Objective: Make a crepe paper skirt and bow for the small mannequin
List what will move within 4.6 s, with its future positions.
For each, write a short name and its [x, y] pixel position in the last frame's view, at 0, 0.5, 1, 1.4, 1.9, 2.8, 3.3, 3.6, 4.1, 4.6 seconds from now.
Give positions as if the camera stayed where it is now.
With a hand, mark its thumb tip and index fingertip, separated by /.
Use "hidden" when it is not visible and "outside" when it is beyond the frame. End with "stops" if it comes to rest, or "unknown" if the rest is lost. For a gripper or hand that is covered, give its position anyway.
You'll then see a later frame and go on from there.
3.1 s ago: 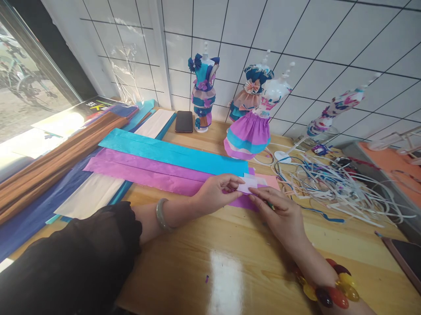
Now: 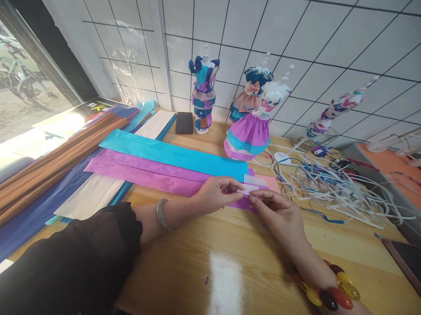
left hand: [247, 197]/[246, 192] [246, 195]/[249, 193] [244, 194]/[248, 195] [243, 194]/[245, 194] [247, 196]/[246, 196] [246, 195]/[247, 191] [244, 196]/[246, 185] [246, 197]/[247, 182] [244, 196]/[247, 182] [246, 195]/[248, 194]

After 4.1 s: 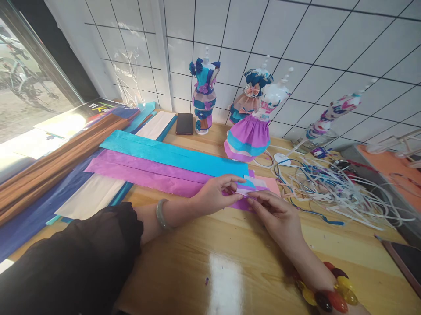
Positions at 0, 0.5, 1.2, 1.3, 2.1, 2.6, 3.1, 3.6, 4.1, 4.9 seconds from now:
left hand: [244, 197]/[247, 183] [246, 196]/[248, 195] [241, 196]/[243, 197] [241, 195]/[241, 197] [246, 195]/[241, 194] [247, 196]/[247, 193] [244, 195]/[245, 195] [245, 196]/[246, 195] [246, 196]/[243, 195] [243, 194]/[246, 192]

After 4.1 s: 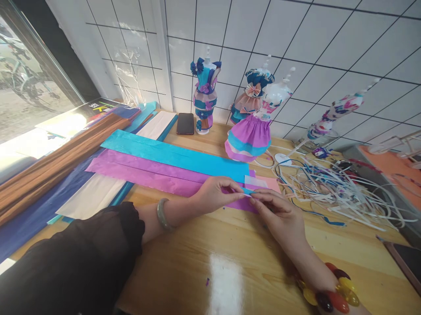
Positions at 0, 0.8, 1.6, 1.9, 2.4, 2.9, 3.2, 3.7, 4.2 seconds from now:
left hand: [247, 196]/[244, 195] [244, 194]/[247, 192] [241, 195]/[240, 197] [242, 196]/[241, 198] [234, 191]/[242, 179] [237, 188]/[241, 182] [243, 193]/[243, 183] [240, 197]/[241, 201] [243, 196]/[240, 200]
right hand: [254, 200]/[250, 198] [254, 203]/[247, 196] [253, 203]/[247, 194] [253, 203]/[246, 196] [254, 203]/[247, 197] [255, 201]/[249, 196] [252, 202]/[247, 197] [250, 204]/[243, 197] [249, 202]/[247, 189]

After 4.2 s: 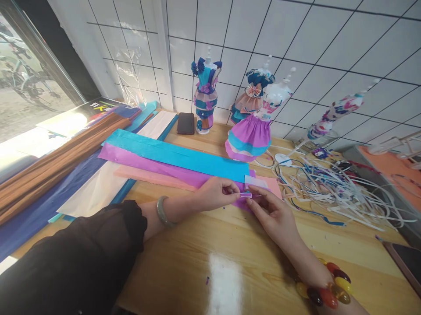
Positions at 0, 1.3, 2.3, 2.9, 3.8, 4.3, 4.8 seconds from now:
small purple paper piece with white tape: [245, 196] [241, 199] [244, 204] [242, 209] [240, 180] [236, 176] [239, 173]
black and yellow thread snips: hidden hidden hidden hidden [269, 212] [280, 200] [263, 197]
left hand: [243, 196]/[240, 199] [241, 199]/[242, 202] [245, 207]/[241, 208] [241, 216]/[241, 215] [239, 185]/[236, 188] [238, 178]/[234, 184] [242, 176]/[238, 182]
right hand: [249, 202]/[247, 188] [247, 201]/[245, 197] [247, 200]/[245, 191] [245, 206]/[243, 196] [264, 206]/[267, 188] [273, 195]/[284, 175] [264, 193]/[260, 190]

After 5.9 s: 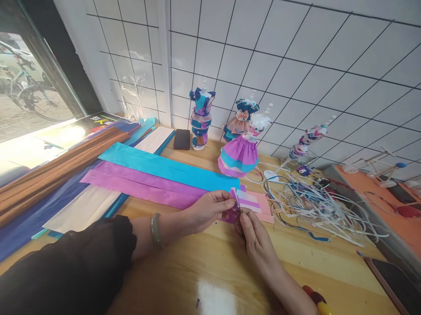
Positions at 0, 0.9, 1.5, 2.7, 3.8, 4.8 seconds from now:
small purple paper piece with white tape: [235, 198] [235, 200] [228, 190] [234, 214] [233, 200] [232, 209]
black and yellow thread snips: [240, 213] [241, 215] [247, 216] [229, 235] [230, 235] [245, 212]
left hand: [236, 201]/[235, 204] [237, 204]/[237, 206] [231, 192]/[227, 197] [232, 216]/[234, 219] [235, 201]/[233, 203] [232, 217]/[233, 222]
right hand: [240, 215]/[236, 223] [241, 216]/[234, 221] [249, 207]/[246, 222] [239, 219]/[235, 207] [233, 237]/[228, 232] [244, 217]/[238, 216]

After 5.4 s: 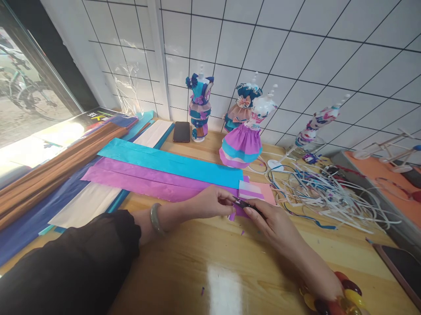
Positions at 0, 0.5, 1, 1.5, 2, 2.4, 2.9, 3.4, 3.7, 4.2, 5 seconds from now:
small purple paper piece with white tape: [236, 201] [235, 201] [232, 199] [237, 195] [238, 199] [235, 203] [235, 201] [234, 203] [238, 198] [233, 187] [231, 200]
black and yellow thread snips: [247, 205] [247, 205] [247, 223] [233, 233] stops
purple paper rectangle with white tape stripes: [251, 191] [251, 191] [251, 191] [251, 191] [251, 191] [251, 191] [251, 191] [251, 191] [251, 191] [240, 194] [243, 195]
left hand: [234, 212]/[240, 212] [235, 213]/[238, 215] [236, 201]/[237, 199] [237, 195]/[235, 191] [240, 203]/[239, 198] [238, 204]/[241, 207] [238, 204]/[242, 202] [237, 206]/[240, 206] [234, 199]/[236, 202] [231, 188]/[229, 190] [229, 199]/[231, 203]
right hand: [247, 210]/[240, 205] [247, 210]/[240, 206] [245, 217]/[243, 230] [239, 213]/[242, 212] [244, 208]/[238, 207] [242, 210]/[236, 208] [242, 209]/[236, 203] [241, 211]/[234, 207] [246, 205]/[243, 196] [248, 204]/[242, 198] [262, 205]/[258, 204]

